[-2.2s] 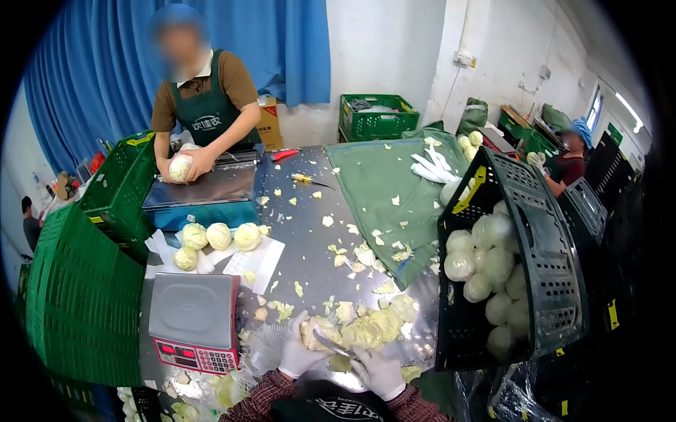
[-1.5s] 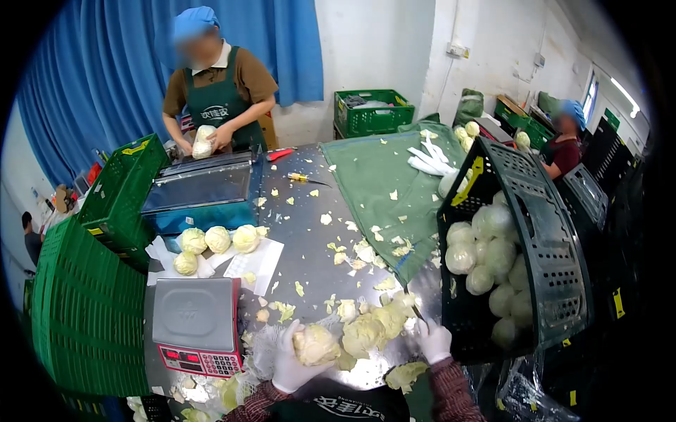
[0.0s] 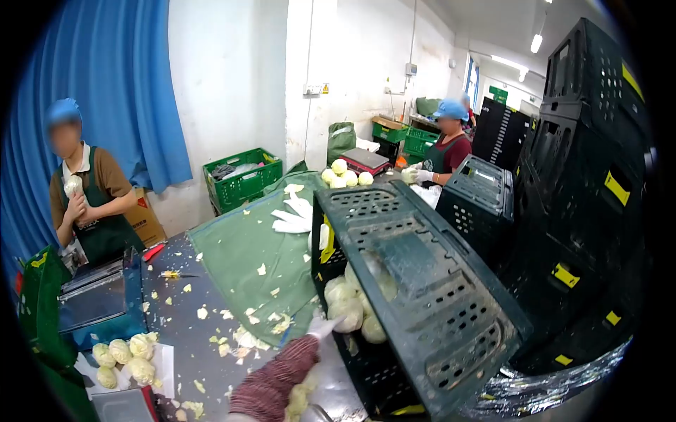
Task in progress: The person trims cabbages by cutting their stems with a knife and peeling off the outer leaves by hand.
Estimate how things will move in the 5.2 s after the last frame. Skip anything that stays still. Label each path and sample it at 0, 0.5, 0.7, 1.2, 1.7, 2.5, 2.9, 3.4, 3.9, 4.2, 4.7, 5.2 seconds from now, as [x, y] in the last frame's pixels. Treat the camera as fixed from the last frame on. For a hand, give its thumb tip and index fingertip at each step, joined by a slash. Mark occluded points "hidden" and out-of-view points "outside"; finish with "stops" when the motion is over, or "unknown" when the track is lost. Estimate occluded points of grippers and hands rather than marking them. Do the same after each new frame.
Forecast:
curved knife with yellow handle: hidden hidden [356, 410] [364, 415] [318, 405] [256, 382] [278, 378] [314, 385] [273, 360] [258, 355] [285, 325] outside
pale green cabbage: hidden hidden [343, 329] [303, 350] [261, 409] [257, 412] [252, 408] [238, 390] [239, 391] [230, 382] [219, 392] outside
pale green cabbage: hidden hidden [333, 304] [316, 327] [277, 386] [273, 397] [275, 394] [278, 399] [292, 396] [299, 394] [310, 391] [264, 377]
white foam net sleeve: hidden hidden hidden hidden hidden hidden hidden [262, 397] [236, 387] [232, 386] [238, 376] outside
clear plastic wrap: hidden hidden [338, 317] [310, 338] [271, 396] [266, 405] [266, 401] [279, 399] [259, 386] [250, 379] [297, 380] [266, 376]

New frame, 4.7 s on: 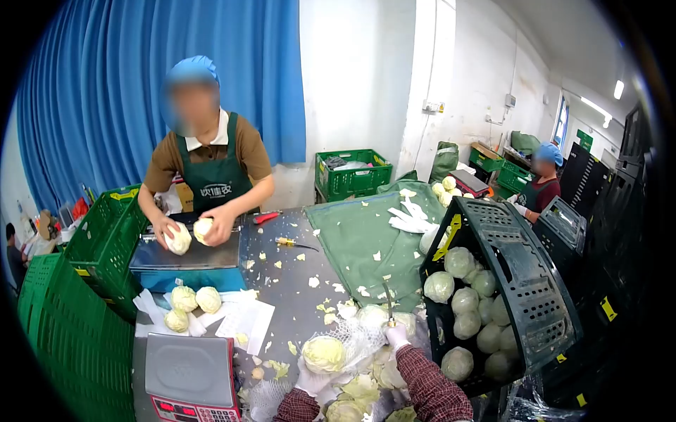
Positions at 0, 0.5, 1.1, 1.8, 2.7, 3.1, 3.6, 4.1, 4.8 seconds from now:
curved knife with yellow handle: [390, 308] [342, 394] [337, 403] [339, 387] [351, 397] [334, 390] [347, 392] [319, 395] [314, 382]
pale green cabbage: [323, 354] [308, 404] [318, 398] [320, 402] [323, 405] [317, 390] [318, 395] [315, 389] [309, 394]
pale green cabbage: [393, 371] [361, 349] stops
white foam net sleeve: [354, 340] [315, 383] [324, 380] [296, 384] [306, 366] stops
clear plastic wrap: [386, 359] [363, 348] stops
left hand: [300, 352]/[325, 342] [310, 404]/[295, 389] [332, 412]/[305, 389] [278, 389]/[259, 373] [333, 418]/[307, 393] [328, 406]/[296, 383] [329, 410]/[304, 385] [327, 404]/[296, 380] [325, 409]/[295, 385]
right hand: [385, 327]/[385, 326] [355, 406]/[358, 396] [342, 405]/[351, 404] [329, 407]/[340, 395] [348, 400]/[357, 403] [329, 395]/[335, 386] [343, 398]/[352, 392] [330, 410]/[332, 392] [317, 394]/[322, 377]

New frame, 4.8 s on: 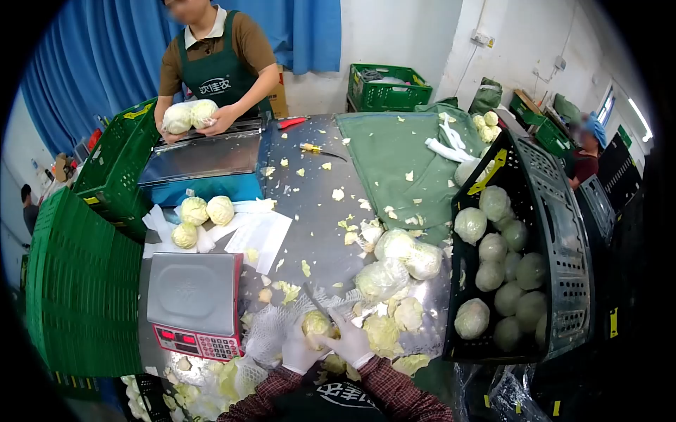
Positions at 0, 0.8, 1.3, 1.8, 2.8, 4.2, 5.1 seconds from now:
curved knife with yellow handle: [324, 313] [364, 308] [343, 328] [324, 332] [321, 302] [329, 301] [317, 325]
pale green cabbage: [317, 327] [321, 328] [322, 325] [320, 322] [310, 317] [317, 325] [313, 310]
left hand: [331, 346]/[303, 315] [335, 343]/[304, 314] [333, 341]/[304, 313] [331, 339]/[303, 317] [316, 354]/[293, 330] [310, 345]/[315, 316] [324, 331]/[301, 301]
right hand: [326, 329]/[334, 309] [364, 310]/[374, 291] [345, 330]/[355, 311] [333, 344]/[339, 325] [313, 329]/[324, 300] [331, 319]/[338, 310] [326, 339]/[333, 319]

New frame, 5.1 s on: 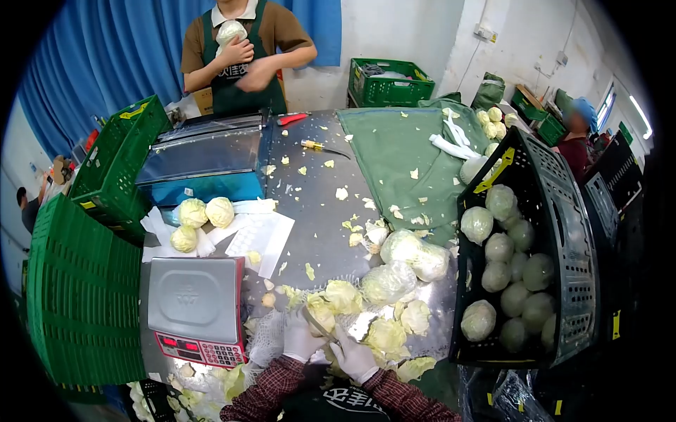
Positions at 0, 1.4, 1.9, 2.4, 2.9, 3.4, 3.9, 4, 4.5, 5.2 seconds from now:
curved knife with yellow handle: [322, 331] [353, 297] [363, 306] [347, 297] [338, 345] [404, 308] [424, 302] [410, 284] [421, 295] [441, 326]
pale green cabbage: [318, 315] [327, 329] [341, 343] [326, 356] [331, 342] [290, 320] [222, 224] [211, 223] stops
pale green cabbage: [387, 284] [387, 284] [387, 284] [387, 284] [387, 284] [387, 284] [387, 284] [387, 284] [386, 303] [339, 331]
white foam net sleeve: hidden hidden hidden hidden hidden hidden hidden hidden [387, 304] [338, 325]
clear plastic wrap: [390, 283] [390, 283] [390, 283] [390, 283] [390, 283] [390, 283] [390, 283] [390, 283] [390, 303] [387, 334]
left hand: [330, 337]/[306, 306] [298, 326]/[311, 317] [333, 349]/[317, 300] [328, 358]/[321, 312] [341, 347]/[313, 304] [310, 322]/[280, 276] [236, 223]/[212, 202] [269, 237]/[256, 210] [388, 316]/[369, 285] [342, 323]/[364, 308]
right hand: [332, 345]/[339, 324] [345, 322]/[340, 301] [369, 319]/[356, 321] [342, 326]/[335, 328] [352, 359]/[364, 348] [408, 324]/[414, 322] [414, 311]/[425, 301] [400, 297]/[418, 283] [413, 297]/[410, 300] [435, 329]/[429, 337]

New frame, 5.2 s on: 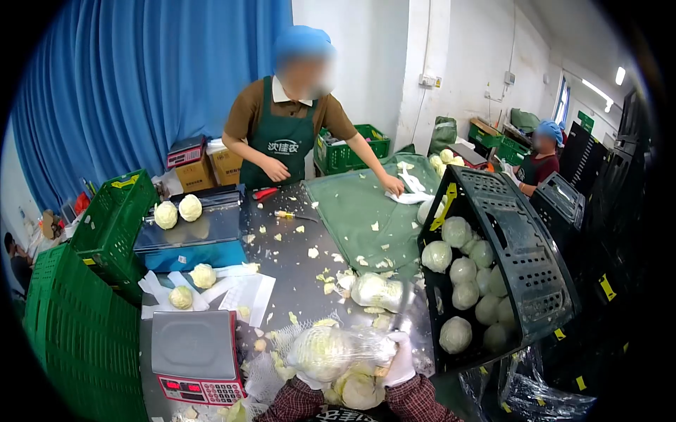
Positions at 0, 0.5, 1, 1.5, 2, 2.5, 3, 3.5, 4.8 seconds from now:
curved knife with yellow handle: [396, 329] [402, 339] [372, 327] [374, 322] [367, 327] [367, 337] [353, 342] [370, 345] [337, 372]
pale green cabbage: [319, 353] [318, 348] [333, 355] [333, 350] [330, 378] [319, 348] [316, 350] [326, 362] [325, 359]
white foam net sleeve: [317, 346] [319, 343] [333, 348] [334, 341] [330, 371] [319, 338] [315, 340] [331, 357] hidden
clear plastic wrap: [357, 347] [398, 338] hidden hidden hidden hidden hidden hidden [389, 350]
left hand: [319, 343]/[336, 332] [293, 339]/[316, 330] [328, 360]/[311, 340] [333, 363]/[313, 332] [344, 373]/[354, 360] [320, 358]/[313, 343] [310, 362]/[297, 337] [334, 382]/[311, 340] [337, 378]/[313, 348]
right hand: [392, 333]/[388, 340] [387, 340]/[388, 337] [356, 338]/[359, 341] [362, 336]/[361, 342] [367, 343]/[375, 356] [350, 350]/[368, 336] [350, 355]/[353, 350] [359, 360]/[358, 361] [343, 382]/[351, 378]

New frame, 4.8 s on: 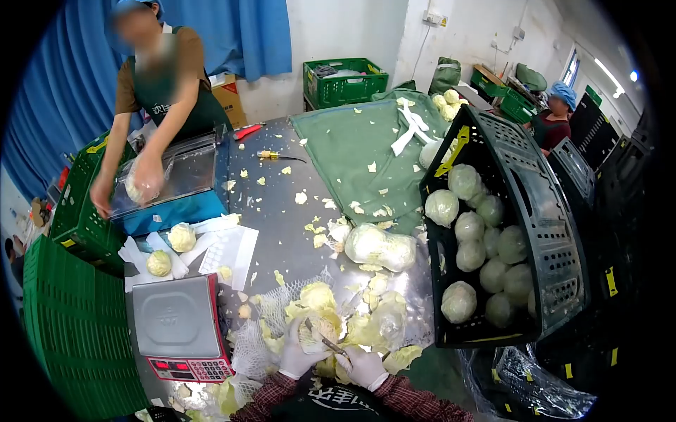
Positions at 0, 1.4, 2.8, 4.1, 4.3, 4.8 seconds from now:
curved knife with yellow handle: [331, 345] [334, 314] [351, 318] [321, 335] [320, 333] [368, 305]
left hand: [330, 352]/[302, 319] [269, 359]/[256, 344] [328, 348]/[292, 313] [330, 344]/[299, 318] [329, 342]/[297, 317] [331, 349]/[302, 325]
right hand: [338, 357]/[346, 351] [330, 331]/[335, 324] [364, 340]/[367, 324] [336, 349]/[341, 327] [335, 346]/[340, 323] [345, 321]/[353, 299]

